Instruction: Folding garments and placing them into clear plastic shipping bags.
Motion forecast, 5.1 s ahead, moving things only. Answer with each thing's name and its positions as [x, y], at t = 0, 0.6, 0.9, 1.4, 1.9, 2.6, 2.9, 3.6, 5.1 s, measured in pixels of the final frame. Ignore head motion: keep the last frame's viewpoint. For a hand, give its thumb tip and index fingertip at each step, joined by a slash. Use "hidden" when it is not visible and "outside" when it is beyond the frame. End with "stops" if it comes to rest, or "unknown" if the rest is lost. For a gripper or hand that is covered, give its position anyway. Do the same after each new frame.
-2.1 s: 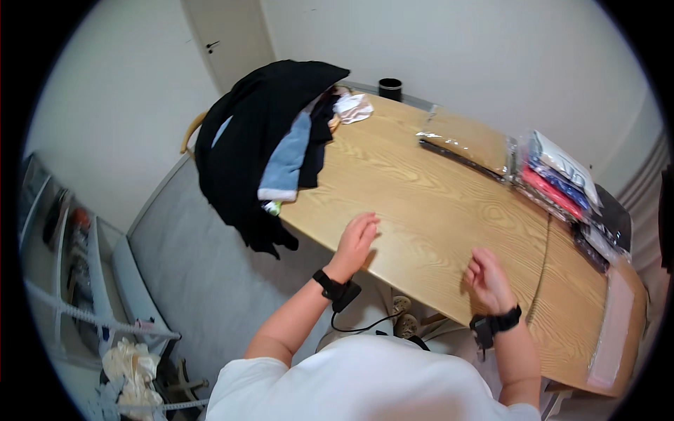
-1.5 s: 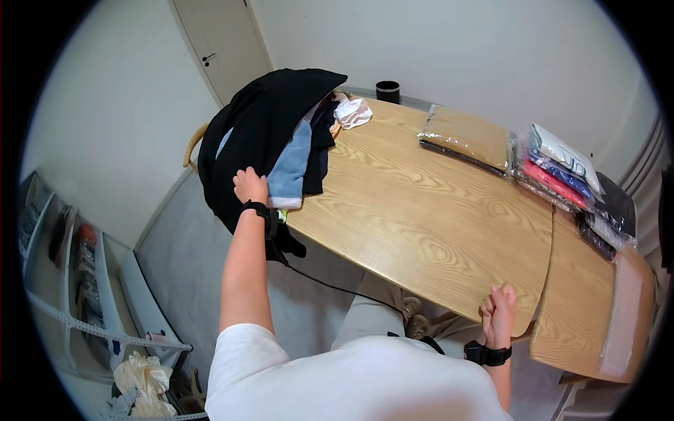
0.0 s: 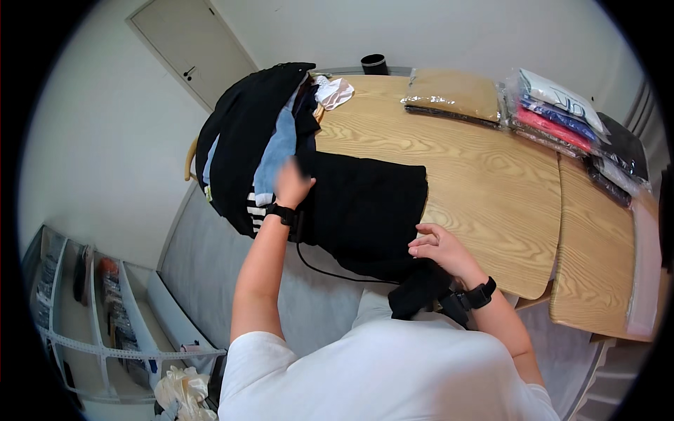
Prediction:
black trousers: [360, 214] [362, 221] [356, 238] [356, 255] [401, 241] [407, 253] [411, 231] [458, 106] [556, 110]
left hand: [312, 180]/[290, 156] [304, 172]/[294, 167] [287, 212]/[283, 204] [223, 209]/[232, 193] [382, 165]/[371, 152] [410, 208]/[419, 179] [357, 179]/[339, 129] outside unknown
right hand: [415, 247]/[418, 228] [420, 299]/[423, 281] [425, 225]/[448, 193] [513, 186]/[492, 170] [429, 172]/[416, 174] [412, 205]/[407, 190] [447, 194]/[432, 162] [582, 166]/[604, 126] [545, 242]/[548, 226]

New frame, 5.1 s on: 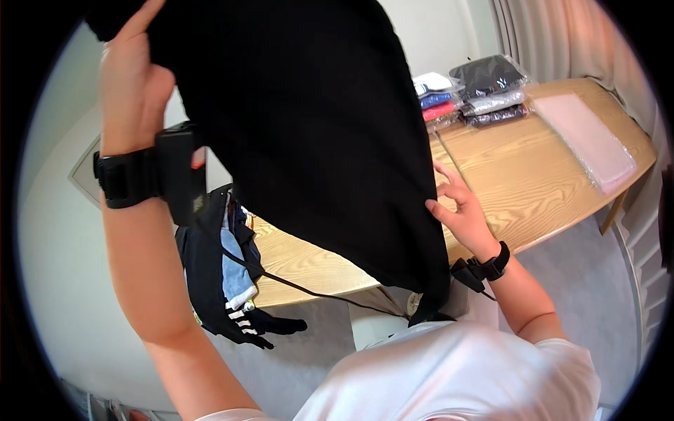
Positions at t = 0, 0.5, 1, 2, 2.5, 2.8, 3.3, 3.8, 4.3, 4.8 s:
black trousers: [311, 137] [272, 159] [261, 187] [397, 233] [398, 235] [402, 235] [380, 234] [375, 238] [379, 237] [385, 239]
left hand: [152, 4]/outside [107, 40]/[111, 31] unknown
right hand: [428, 206]/[425, 193] [409, 295]/[408, 288] [468, 244]/[472, 239] [546, 174]/[559, 172] [549, 148]/[553, 149] [575, 130]/[578, 128] [408, 271]/[398, 255] [404, 269]/[400, 259] [422, 257]/[421, 248] [411, 244]/[418, 242]

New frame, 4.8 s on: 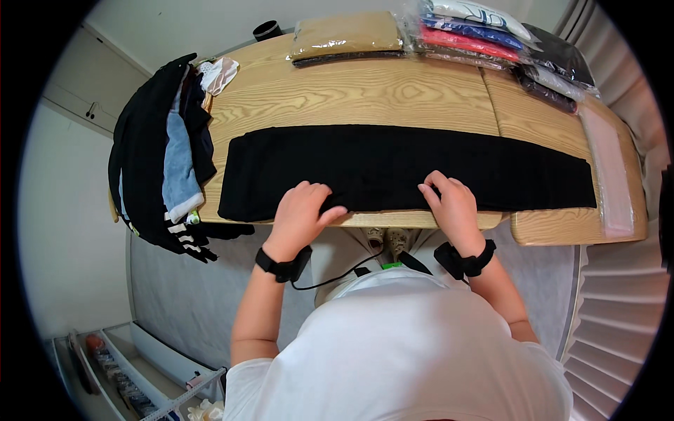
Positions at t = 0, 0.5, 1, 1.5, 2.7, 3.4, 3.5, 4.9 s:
black trousers: [392, 168] [392, 167] [421, 169] [421, 174] [441, 171] [416, 170] [415, 170] [410, 170]
left hand: [332, 203]/[322, 195] [327, 216]/[345, 198] [372, 207]/[375, 187] unknown
right hand: [422, 186]/[431, 188] [422, 185]/[431, 188] [447, 193]/[454, 192] [585, 196]/[594, 198] [593, 180]/[587, 172] [528, 203]/[524, 174] [533, 204]/[526, 171] [535, 147]/[536, 151]

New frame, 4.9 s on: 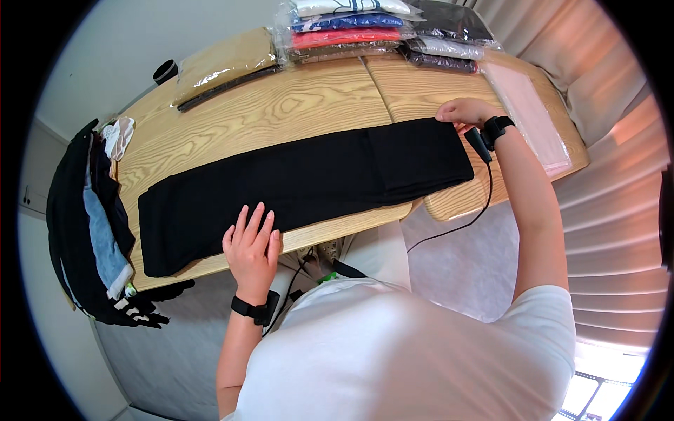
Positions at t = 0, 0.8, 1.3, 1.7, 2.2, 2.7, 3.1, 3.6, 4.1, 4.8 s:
black trousers: [311, 182] [306, 182] [311, 178] [311, 177] [319, 177] [319, 175] [266, 186] [256, 193] [245, 197] [257, 191]
right hand: [436, 118]/[439, 122] [454, 169]/[424, 134] [471, 171]/[451, 147] [464, 167]/[460, 143] [475, 148]/[485, 145] [445, 156]/[444, 150] [386, 179]/[374, 151] [347, 201]/[324, 177] [304, 224]/[278, 203] [308, 225]/[282, 201]

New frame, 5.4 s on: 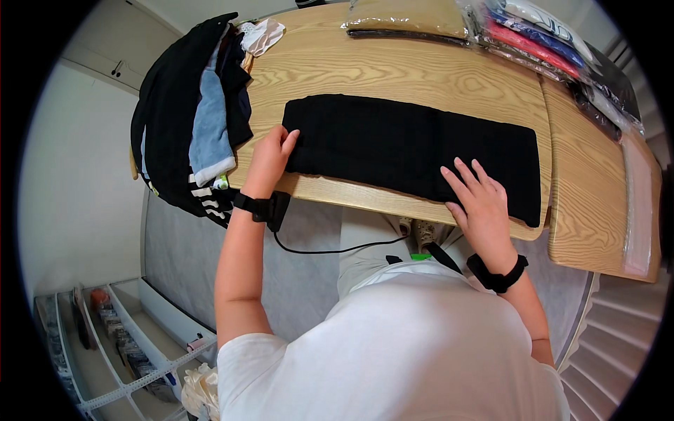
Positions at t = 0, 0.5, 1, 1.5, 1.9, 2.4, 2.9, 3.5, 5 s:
black trousers: [411, 147] [406, 146] [417, 140] [437, 145] [442, 144] [431, 144] [462, 110] [480, 148] [483, 146]
left hand: [299, 132]/[284, 142] [293, 127]/[273, 148] [314, 86]/[276, 109] [373, 91]/[322, 117] [384, 90]/[344, 117] [417, 151]/[410, 150] [477, 229]/[488, 191] [463, 231]/[476, 193] [452, 175]/[491, 156]
right hand: [454, 204]/[447, 170] [451, 203]/[446, 168] [377, 195]/[380, 155] [336, 157]/[377, 151] [351, 152]/[392, 150] [428, 105]/[436, 114] [539, 119]/[520, 130] [550, 182]/[536, 193] [559, 179]/[544, 197]

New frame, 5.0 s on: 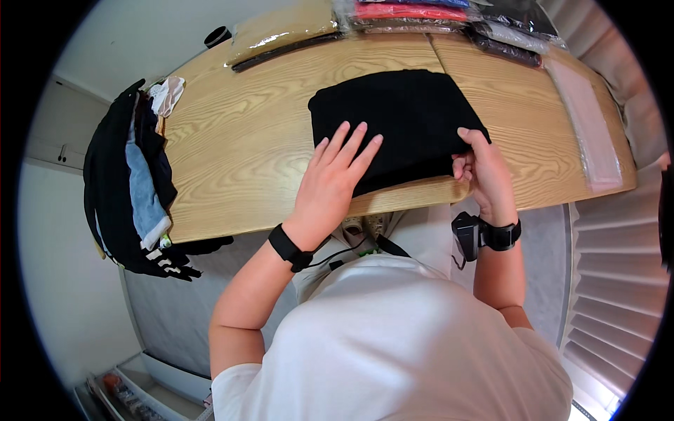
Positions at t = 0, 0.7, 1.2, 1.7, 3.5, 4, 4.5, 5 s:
black trousers: [395, 126] [387, 133] [384, 139] [386, 139] [407, 133] stops
clear plastic bag: hidden hidden hidden hidden [588, 122] [585, 111] [383, 115] [360, 140]
left hand: [342, 170]/[374, 136] [354, 183]/[382, 152] [366, 170]/[366, 128] [362, 169]/[362, 126] unknown
right hand: [461, 128]/[453, 153] [428, 161]/[423, 136] [424, 151]/[420, 132] [455, 160]/[432, 131] [589, 145]/[588, 151] [585, 87]/[581, 88] [330, 139]/[338, 141] [358, 144]/[358, 122]

